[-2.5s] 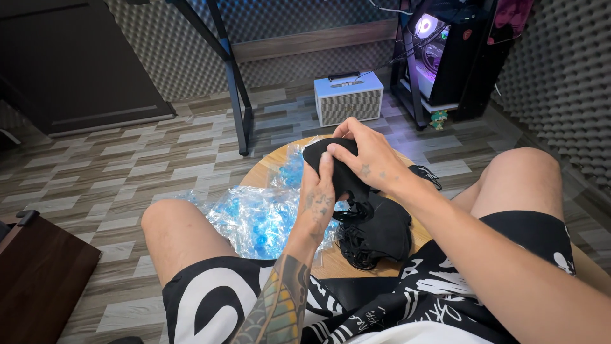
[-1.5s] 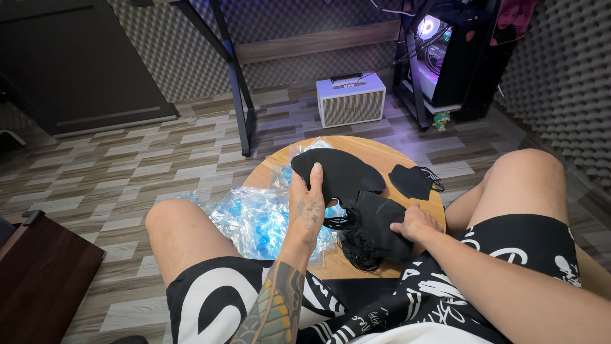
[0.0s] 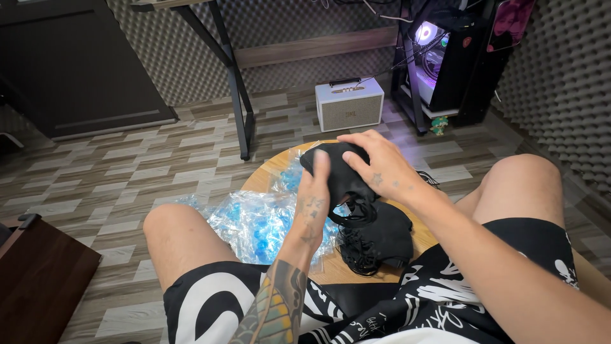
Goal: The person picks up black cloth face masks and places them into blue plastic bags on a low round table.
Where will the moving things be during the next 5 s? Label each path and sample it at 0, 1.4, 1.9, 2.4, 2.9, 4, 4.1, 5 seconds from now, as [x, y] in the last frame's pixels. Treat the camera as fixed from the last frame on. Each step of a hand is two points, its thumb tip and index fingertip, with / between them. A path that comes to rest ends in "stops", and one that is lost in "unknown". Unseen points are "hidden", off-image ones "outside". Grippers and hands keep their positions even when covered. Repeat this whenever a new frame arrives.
black face mask: [386, 227] [381, 223] [386, 222] [398, 139] [344, 174] hidden hidden hidden
black face mask: hidden hidden hidden hidden hidden [386, 227] [386, 227] [395, 175]
left hand: [317, 149]/[317, 153] [333, 168]/[333, 166] [330, 168]/[332, 168] [327, 172]/[329, 172] [326, 160]/[324, 169] [348, 175]/[341, 173] [342, 175]/[336, 172] [337, 175]/[331, 174]
right hand: [346, 153]/[340, 138] [389, 236]/[414, 214] [397, 219]/[405, 210] [413, 121]/[416, 111] [349, 154]/[344, 145] [375, 143]/[358, 152] [381, 176]/[378, 180] [409, 164]/[408, 164]

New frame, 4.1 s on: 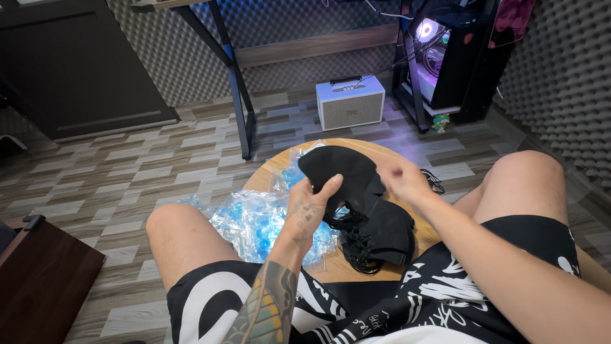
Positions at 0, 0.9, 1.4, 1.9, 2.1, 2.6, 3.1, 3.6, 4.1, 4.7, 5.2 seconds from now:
stack of black face masks: [340, 173] [335, 173] [342, 178] [348, 174] [345, 169] [338, 173] [335, 175] [327, 176] [312, 168] [305, 165] [336, 170]
black face mask: [388, 225] [397, 174] [350, 174] [353, 172] hidden hidden hidden hidden hidden hidden hidden
black face mask: hidden hidden hidden hidden hidden [383, 217] [382, 216] [379, 196] [359, 152] [346, 158] [337, 163]
left hand: [343, 174]/[338, 171] [338, 174]/[332, 172] [352, 169]/[341, 165] [339, 152]/[349, 157] [347, 162]/[342, 159] [338, 171]/[334, 170] [335, 173]/[330, 171] [326, 172]/[323, 174] [327, 164]/[319, 169] [313, 166]/[310, 171] [339, 163]/[336, 162]
right hand: [383, 174]/[380, 179] [411, 163]/[409, 162] [356, 152]/[353, 142] [353, 153]/[347, 137] [356, 145]/[345, 138] [383, 190]/[386, 195] [392, 222]/[401, 221] [400, 183]/[404, 184] [393, 134]/[388, 132] [380, 137]/[381, 131] [323, 153]/[339, 146]

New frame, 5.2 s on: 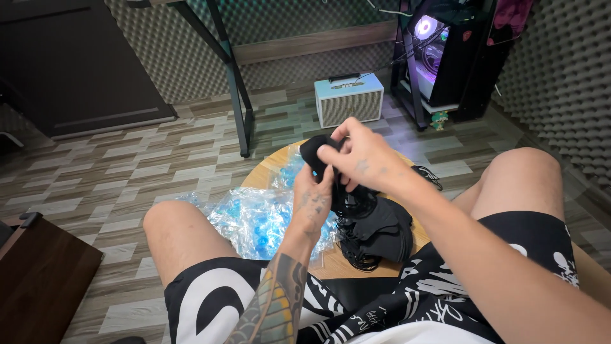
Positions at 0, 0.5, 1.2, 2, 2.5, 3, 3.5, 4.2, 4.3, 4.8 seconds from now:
stack of black face masks: [332, 167] [339, 172] [334, 152] [356, 142] [378, 154] [376, 168] [376, 169] [343, 184] [343, 177] [367, 140]
clear plastic bag: hidden hidden hidden hidden hidden hidden [267, 218] [301, 160] [308, 152] [333, 170]
left hand: [335, 160]/[332, 159] [325, 141]/[338, 154] [322, 134]/[314, 145] [338, 124]/[321, 87] [295, 168]/[286, 166] [295, 255]/[283, 226] [277, 225]/[273, 221] [293, 150]/[301, 146] [303, 139]/[312, 136] [323, 124]/[334, 113]
right hand: [319, 150]/[334, 143] [350, 152]/[343, 144] [344, 162]/[348, 143] [365, 138]/[361, 152] [374, 144]/[394, 160] [381, 162]/[390, 171] [381, 162]/[390, 172] [344, 183]/[347, 192] [346, 177]/[346, 186] [371, 140]/[362, 137]

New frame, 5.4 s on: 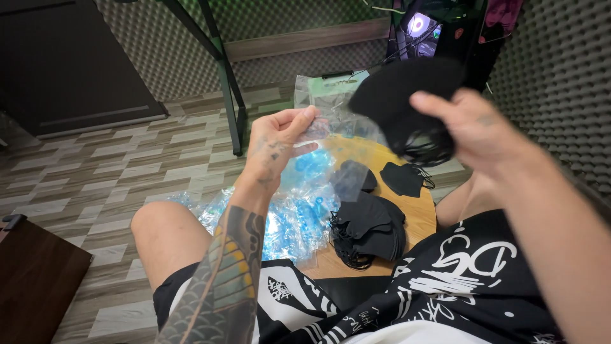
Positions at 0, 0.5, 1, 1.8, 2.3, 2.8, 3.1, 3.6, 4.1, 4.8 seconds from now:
stack of black face masks: [406, 103] [417, 73] [413, 103] [379, 149] [377, 156] [373, 172] [355, 148] [377, 177] [584, 79] hidden
clear plastic bag: [334, 139] [354, 146] [358, 152] [366, 164] [374, 166] [373, 165] [353, 148] [377, 177] [581, 79] hidden
left hand: [314, 109]/[322, 115] [333, 102]/[340, 107] [350, 99]/[355, 110] [364, 145]/[355, 100] [377, 156]/[358, 98] [381, 156]/[363, 101] [351, 140]/[343, 131] [366, 174]/[351, 172] [379, 178]/[374, 173] [348, 210]/[353, 209]
right hand: [411, 99]/[416, 106] [421, 70]/[414, 89] [406, 102]/[459, 90] [373, 128]/[376, 138] [367, 125]/[357, 127] [366, 139]/[362, 151] [410, 89]/[403, 78] [394, 181]/[383, 175] outside [569, 305]/[567, 308]

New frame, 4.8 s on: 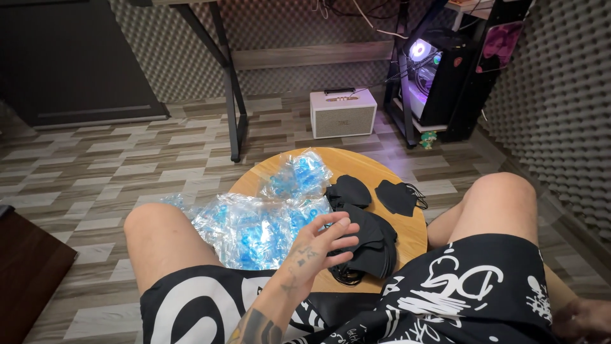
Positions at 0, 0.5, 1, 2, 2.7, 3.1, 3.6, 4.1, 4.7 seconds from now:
black face mask: [368, 229] [368, 229] [368, 229] [356, 224] [358, 217] [338, 210] [327, 200] [317, 203] [308, 197]
black face mask: hidden hidden hidden hidden hidden hidden [363, 226] [364, 229] [377, 189]
left hand: [347, 218]/[351, 217] [349, 218]/[354, 220] [346, 220]/[350, 220] [309, 203]/[309, 202] [328, 208]/[319, 206] [345, 197]/[337, 198] [326, 187]/[320, 191] [318, 194]/[313, 198] [301, 190]/[296, 192]
right hand: [554, 331]/[551, 334] [579, 274]/[574, 272] [527, 267]/[520, 271] [362, 236]/[378, 219] [381, 207]/[379, 206] [357, 186]/[353, 191] [366, 236]/[385, 221] [381, 236]/[386, 227] [390, 171]/[382, 168]

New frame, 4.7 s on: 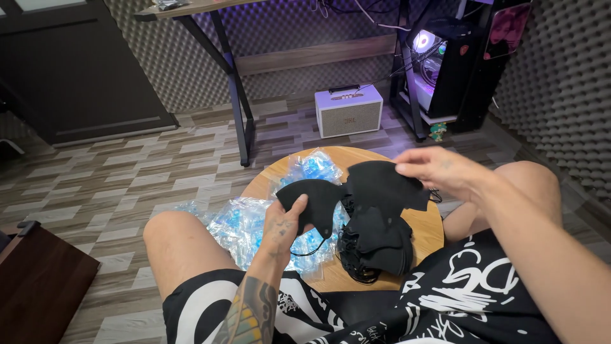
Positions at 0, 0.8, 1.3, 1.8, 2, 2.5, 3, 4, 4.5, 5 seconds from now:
black face mask: [313, 201] [335, 188] [335, 192] [324, 187] [315, 191] [308, 195] [310, 198] [333, 200] [328, 193] [325, 193]
black face mask: [384, 187] [339, 183] hidden hidden hidden hidden hidden hidden hidden hidden
black face mask: hidden hidden [376, 227] [376, 227] [371, 226] [374, 226] [378, 222] [336, 197] hidden hidden
left hand: [308, 193]/[303, 195] [347, 175]/[346, 177] [339, 178]/[335, 182] [329, 175]/[326, 176] [320, 177]/[316, 178] [312, 183]/[305, 184] [314, 188]/[306, 189] [345, 181]/[334, 182] [335, 178]/[330, 181] [333, 179]/[327, 180]
right hand: [396, 168]/[388, 166] [342, 169]/[329, 164] [364, 164]/[360, 169] [377, 228]/[399, 213] [382, 236]/[406, 216] [393, 230]/[397, 221] [395, 219]/[397, 212] [352, 182]/[351, 175] [386, 219]/[397, 214] [389, 237]/[399, 230]

